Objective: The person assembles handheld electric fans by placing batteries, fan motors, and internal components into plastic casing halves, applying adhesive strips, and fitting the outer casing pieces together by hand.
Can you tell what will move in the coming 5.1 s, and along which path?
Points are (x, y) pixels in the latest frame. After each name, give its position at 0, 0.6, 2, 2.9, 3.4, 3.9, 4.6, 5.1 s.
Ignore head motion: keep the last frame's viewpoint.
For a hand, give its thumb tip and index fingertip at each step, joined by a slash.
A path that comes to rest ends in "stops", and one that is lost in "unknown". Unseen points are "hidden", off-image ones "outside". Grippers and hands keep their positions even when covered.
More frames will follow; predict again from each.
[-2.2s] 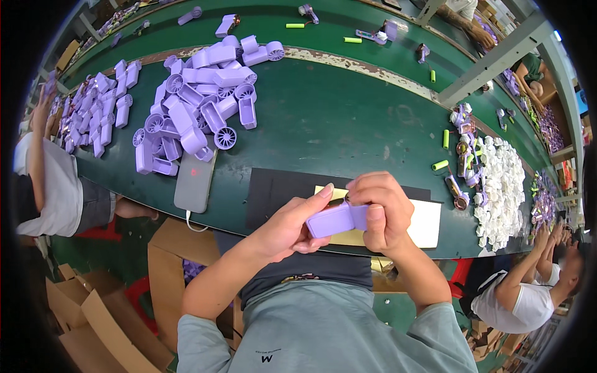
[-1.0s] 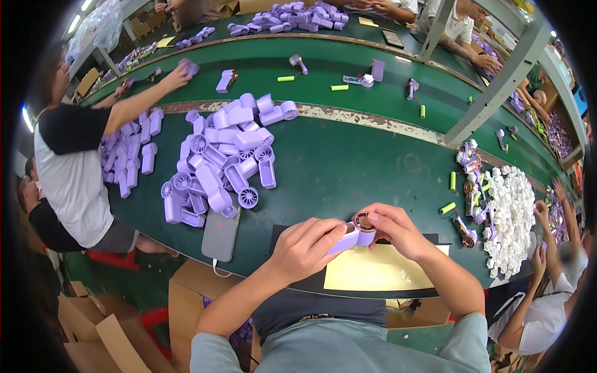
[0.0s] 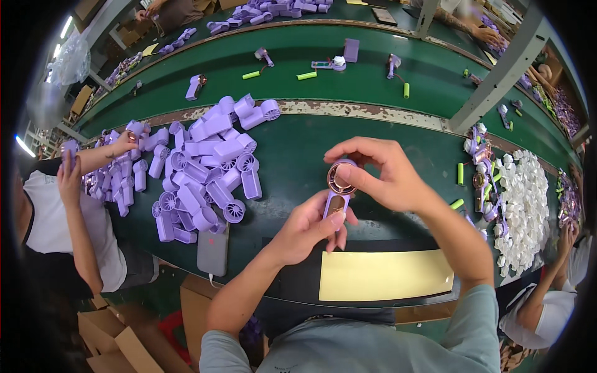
purple handheld fan: (340, 191) (337, 188) hidden (303, 109) stops
purple fan casing with grille: hidden hidden (321, 176) (313, 271) (330, 277) (334, 274) (319, 248) (308, 244)
fan front panel with motor and wired battery: (393, 64) (393, 64) (368, 67) (339, 270) (331, 278) (333, 263) (282, 252) (251, 256)
left hand: (342, 214)/(352, 196) (341, 202)/(349, 189) (309, 194)/(293, 164) (319, 291)/(328, 244) (322, 278)/(336, 252) (330, 276)/(345, 250) (321, 252)/(332, 234) (308, 251)/(307, 234)
right hand: (344, 170)/(334, 159) (358, 172)/(344, 157) (375, 69)/(371, 57) (375, 259)/(372, 241) (374, 260)/(367, 247) (370, 240)/(368, 222) (342, 236)/(341, 231) (336, 259)/(336, 246)

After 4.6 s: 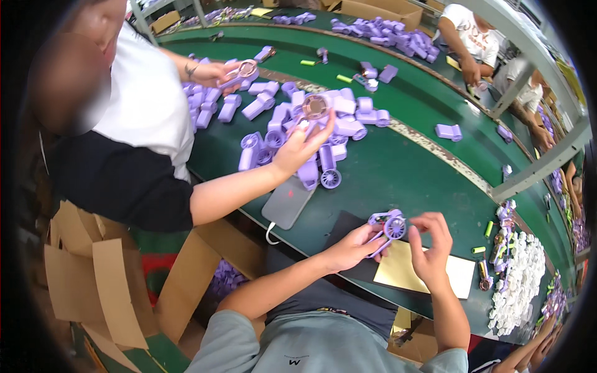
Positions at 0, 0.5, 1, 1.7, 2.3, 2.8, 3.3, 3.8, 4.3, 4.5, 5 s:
purple fan casing with grille: (386, 235) (381, 228) (375, 223) (397, 241) (389, 244) (386, 247) (400, 244) (397, 253) (399, 254) (398, 254) (400, 246)
fan front panel with motor and wired battery: (381, 218) (354, 213) (356, 213) (401, 221) (400, 222) (398, 224) (403, 221) (423, 234) (419, 236) (415, 236) (410, 234)
black adhesive foam pad: hidden hidden hidden (400, 256) (392, 246) (388, 249) (392, 245) (390, 252) (395, 249) stops
left hand: (386, 239)/(395, 230) (377, 234)/(378, 222) (372, 229)/(368, 216) (391, 247)/(398, 233) (384, 246)/(400, 240) (383, 249)/(391, 250) (387, 245)/(404, 239) (393, 250)/(404, 245) (403, 260)/(400, 250) (400, 266)/(397, 253) (409, 245)/(402, 228)
right hand: (415, 228)/(417, 222) (389, 251)/(395, 241) (382, 243)/(388, 242) (397, 264)/(407, 257) (399, 257)/(401, 250) (398, 251)/(398, 246) (434, 230)/(431, 223) (429, 232)/(416, 224) (422, 252)/(422, 234) (420, 246)/(417, 228) (419, 237)/(417, 229)

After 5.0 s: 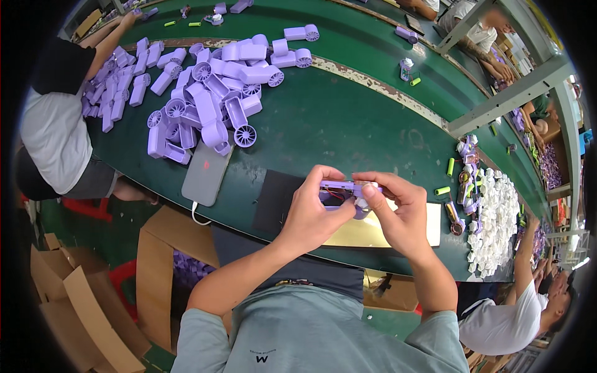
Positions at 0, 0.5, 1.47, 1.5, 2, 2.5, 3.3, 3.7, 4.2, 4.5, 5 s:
purple fan casing with grille: (341, 203) (343, 211) (336, 208) (336, 208) (340, 197) (353, 199) (359, 209) (351, 221) (367, 229) (366, 227) (341, 203)
fan front panel with motor and wired battery: (349, 188) (349, 193) (345, 194) (344, 193) (347, 198) (354, 214) (356, 208) (356, 205) (354, 207) stops
left hand: (355, 199)/(342, 179) (354, 209)/(341, 177) (348, 212)/(345, 194) (349, 213)/(346, 194) (347, 211)/(346, 184) (361, 217)/(353, 185) (366, 227)/(362, 195) (343, 184)/(351, 228) (357, 237)/(367, 208) (361, 245)/(367, 205) (342, 223)/(343, 201)
right hand: (364, 189)/(361, 178) (379, 197)/(367, 185) (368, 209)/(364, 186) (368, 209)/(363, 186) (371, 208)/(368, 173) (381, 180)/(366, 175) (394, 172)/(373, 188) (381, 203)/(370, 194) (403, 200)/(381, 207) (406, 202)/(384, 208) (381, 196)/(363, 176)

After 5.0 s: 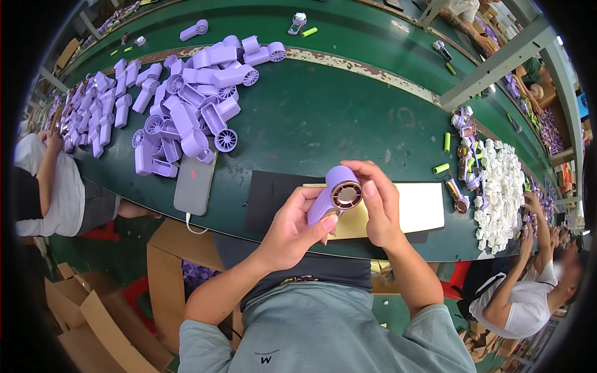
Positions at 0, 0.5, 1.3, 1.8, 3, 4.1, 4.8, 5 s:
purple fan casing with grille: (329, 196) (330, 195) (352, 210) (354, 211) (372, 210) (285, 4) stops
fan front panel with motor and wired battery: (340, 201) (340, 201) (353, 196) (362, 193) hidden outside stops
purple fan casing with grille: hidden hidden hidden hidden hidden hidden (313, 128) (333, 158)
fan front panel with motor and wired battery: (457, 196) (457, 196) (457, 196) (457, 196) (457, 196) hidden (457, 194) (471, 185)
left hand: (333, 217)/(333, 193) (333, 220)/(333, 193) (353, 234)/(346, 197) (336, 191)/(346, 210) (361, 224)/(363, 199) (241, 135)/(229, 104) (316, 144)/(323, 115) (325, 154)/(327, 123)
right hand: (369, 184)/(350, 165) (365, 181)/(345, 166) (396, 173)/(360, 185) (392, 187)/(364, 191) (405, 185)/(375, 191) (419, 137)/(426, 130) (451, 202)/(460, 187) (463, 195)/(468, 192)

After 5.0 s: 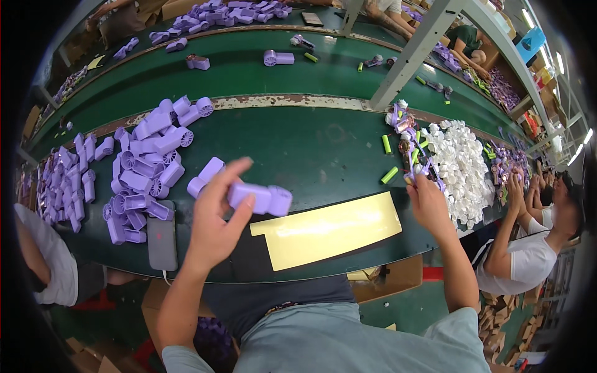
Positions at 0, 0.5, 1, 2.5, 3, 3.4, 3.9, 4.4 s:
purple fan casing with grille: (260, 199) (269, 214) (263, 225) (255, 213) (267, 219) (257, 230) (254, 231) (268, 245)
fan front panel with motor and wired battery: (413, 177) (324, 214) (292, 210) (223, 208) (235, 208) (234, 209) (236, 208) (252, 221)
black adhesive foam pad: hidden hidden hidden (279, 235) (290, 228) (250, 234) (255, 240) (260, 247)
left hand: (252, 197)/(247, 170) (253, 205)/(268, 192) (255, 229)/(267, 210) (248, 220)/(255, 206) (256, 228)/(266, 212) (253, 235)/(268, 217) (258, 230)/(269, 220) (257, 245)/(267, 227)
right hand: (412, 187)/(417, 183) (320, 223)/(316, 199) (297, 217)/(281, 195) (291, 226)/(286, 213) (297, 234)/(292, 217) (265, 232)/(255, 228) (267, 233)/(257, 230) (269, 202)/(249, 209)

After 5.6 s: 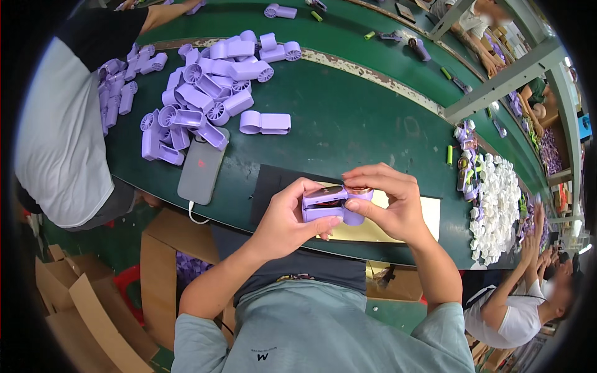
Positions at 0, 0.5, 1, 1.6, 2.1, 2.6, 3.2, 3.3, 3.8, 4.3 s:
purple fan casing with grille: (333, 214) (326, 213) (325, 214) (344, 201) (343, 207) (339, 207) (352, 220) (352, 221) (358, 227) (338, 213)
fan front panel with motor and wired battery: (338, 194) (333, 197) (334, 201) (344, 218) (345, 223) (356, 219) (361, 202) (361, 203) (355, 211) (354, 226)
left hand: (338, 221)/(332, 195) (333, 219)/(329, 188) (330, 221)/(326, 186) (347, 240)/(351, 206) (345, 230)/(342, 194) (343, 225)/(339, 199) (352, 239)/(354, 202) (351, 236)/(351, 203) (362, 246)/(359, 195) (331, 238)/(337, 198)
right hand: (350, 206)/(350, 185) (347, 218)/(346, 191) (352, 220)/(350, 197) (360, 179)/(346, 194) (369, 176)/(357, 190) (373, 176)/(355, 192) (382, 193)/(369, 198) (384, 195)/(366, 198) (406, 211)/(379, 205) (361, 226)/(363, 187)

